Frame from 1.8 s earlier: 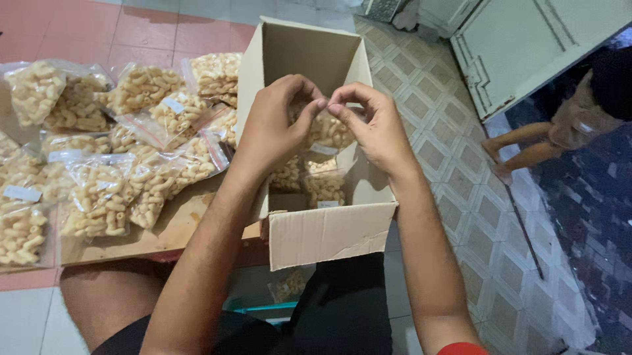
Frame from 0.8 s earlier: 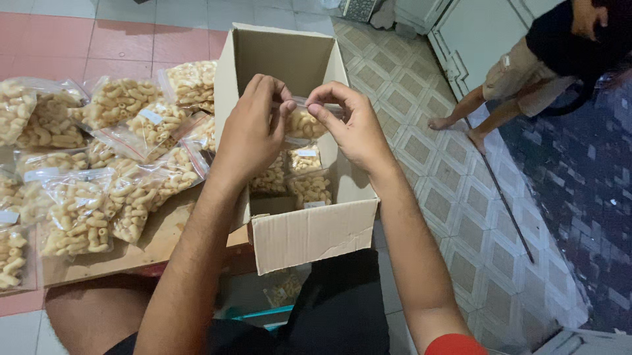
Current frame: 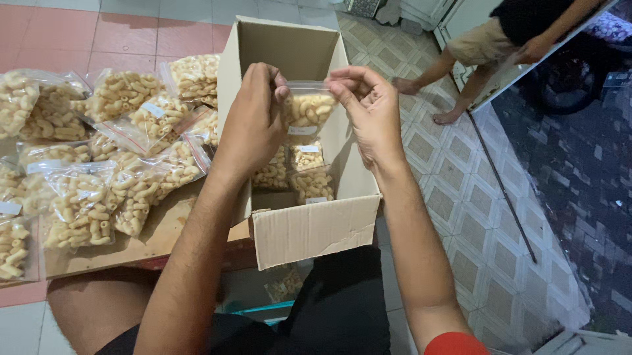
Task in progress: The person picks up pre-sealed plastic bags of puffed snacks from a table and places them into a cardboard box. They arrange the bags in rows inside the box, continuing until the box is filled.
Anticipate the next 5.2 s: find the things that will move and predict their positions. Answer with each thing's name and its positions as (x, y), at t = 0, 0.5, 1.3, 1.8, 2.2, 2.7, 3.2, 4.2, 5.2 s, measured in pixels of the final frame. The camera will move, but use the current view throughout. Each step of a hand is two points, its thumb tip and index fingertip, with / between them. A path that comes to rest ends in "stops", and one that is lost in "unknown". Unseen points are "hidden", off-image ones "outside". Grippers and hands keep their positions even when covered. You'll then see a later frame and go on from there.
clear zip bag of puffed snacks: (308, 108) (306, 126) (305, 112) (301, 109) (303, 108) (302, 106) (291, 113) (292, 124) (287, 140)
left hand: (279, 87)/(280, 92) (303, 103)/(296, 103) (285, 88)/(283, 89) (279, 83)/(276, 89) (280, 83)/(278, 86) (276, 81)/(275, 84) (244, 111)/(234, 87) (205, 112)/(211, 82) (211, 111)/(217, 84)
right hand: (329, 84)/(334, 72) (302, 104)/(303, 94) (315, 90)/(314, 89) (322, 86)/(321, 82) (324, 88)/(329, 80) (301, 111)/(305, 81) (304, 110)/(307, 93) (308, 119)/(307, 104) (297, 127)/(301, 114)

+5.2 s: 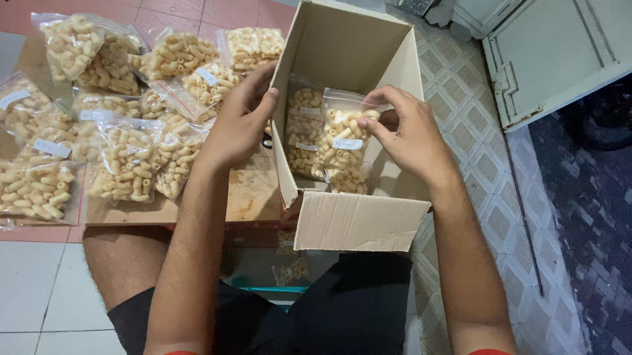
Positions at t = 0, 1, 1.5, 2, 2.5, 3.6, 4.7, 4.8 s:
clear zip bag of puffed snacks: (346, 131) (334, 177) (312, 170) (319, 180) (315, 190) (314, 183) hidden hidden
left hand: (276, 89)/(285, 62) (279, 87)/(292, 61) (270, 85)/(280, 58) (309, 90)/(303, 64) (305, 89)/(305, 64) (300, 89)/(301, 65) (87, 134)/(97, 123) (76, 143)/(77, 135)
right hand: (358, 120)/(364, 107) (357, 180)/(342, 162) (331, 162)/(312, 127) (332, 170)/(325, 165) (336, 194)/(348, 186) (352, 158)/(343, 161) (328, 107)/(327, 107) (314, 104)/(316, 104)

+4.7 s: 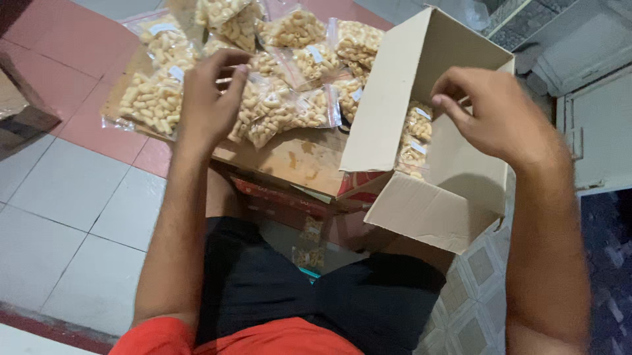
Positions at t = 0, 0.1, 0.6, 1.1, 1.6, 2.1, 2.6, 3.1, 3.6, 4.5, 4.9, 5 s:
clear zip bag of puffed snacks: (240, 106) (240, 106) (246, 102) (488, 94) (484, 109) (458, 136) (456, 150) (449, 148) (445, 139) stops
left hand: (245, 67)/(252, 61) (227, 73)/(227, 68) (234, 118)/(228, 90) (451, 116)/(461, 101) (465, 126)/(458, 121) (444, 120)/(446, 120) (460, 119)/(454, 125) (456, 119)/(457, 118) (450, 125)/(452, 123) (447, 127)/(452, 122) (449, 118)/(453, 118) (451, 122)/(453, 120)
right hand: (437, 102)/(435, 102) (432, 95)/(433, 96) (419, 139)/(422, 121) (486, 141)/(494, 103) (477, 132)/(492, 108) (461, 131)/(479, 122) (480, 136)/(491, 136) (461, 125)/(465, 118) (454, 122)/(453, 120) (462, 125)/(457, 125) (452, 127)/(459, 116) (451, 126)/(455, 120)

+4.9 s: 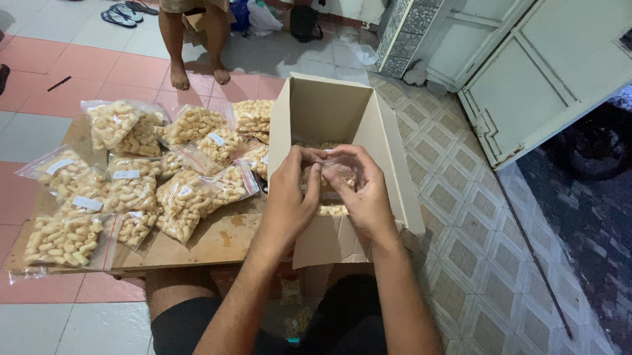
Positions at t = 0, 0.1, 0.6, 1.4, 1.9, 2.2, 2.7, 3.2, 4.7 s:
right hand: (323, 170)/(327, 159) (324, 169)/(326, 163) (327, 166)/(324, 166) (330, 164)/(330, 160) (339, 159)/(339, 158) (348, 156)/(345, 156) stops

